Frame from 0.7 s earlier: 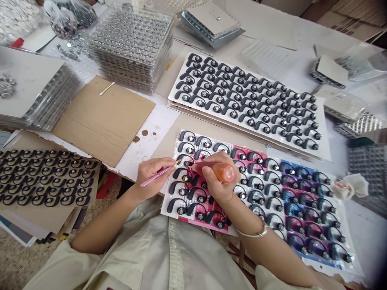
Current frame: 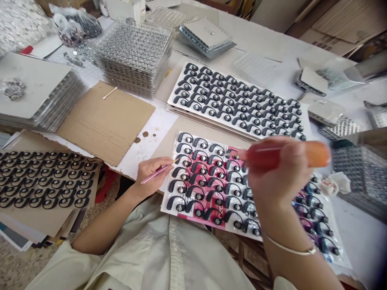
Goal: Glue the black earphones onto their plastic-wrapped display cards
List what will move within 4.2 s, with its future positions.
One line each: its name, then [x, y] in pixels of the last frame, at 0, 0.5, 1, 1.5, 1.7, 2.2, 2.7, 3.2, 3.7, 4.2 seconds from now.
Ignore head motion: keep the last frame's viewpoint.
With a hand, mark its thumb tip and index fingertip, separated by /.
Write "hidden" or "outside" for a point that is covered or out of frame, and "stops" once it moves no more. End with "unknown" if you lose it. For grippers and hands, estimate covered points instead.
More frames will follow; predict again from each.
orange-red glue bottle: [284, 155] [239, 173] [213, 182] [211, 180] [210, 180] [210, 181] [210, 182] [258, 184] [219, 192] [211, 190]
pink pen-shaped tool: [157, 173] [154, 182] [154, 184] [154, 184] [153, 185] [153, 185] [153, 185] [164, 209] [168, 208] [169, 210]
left hand: [172, 167]/[173, 164] [168, 175]/[170, 172] [168, 176]/[171, 172] [169, 176]/[171, 173] [169, 176]/[171, 173] [169, 176]/[171, 173] [169, 176]/[171, 173] [176, 193]/[183, 191] stops
right hand: [289, 145]/[269, 144] [230, 173]/[235, 162] [203, 180]/[208, 171] [200, 178]/[206, 169] [200, 177]/[206, 169] [200, 178]/[205, 170] [200, 178]/[206, 171] [269, 192]/[248, 172] [208, 188]/[213, 181] [199, 185]/[205, 180]

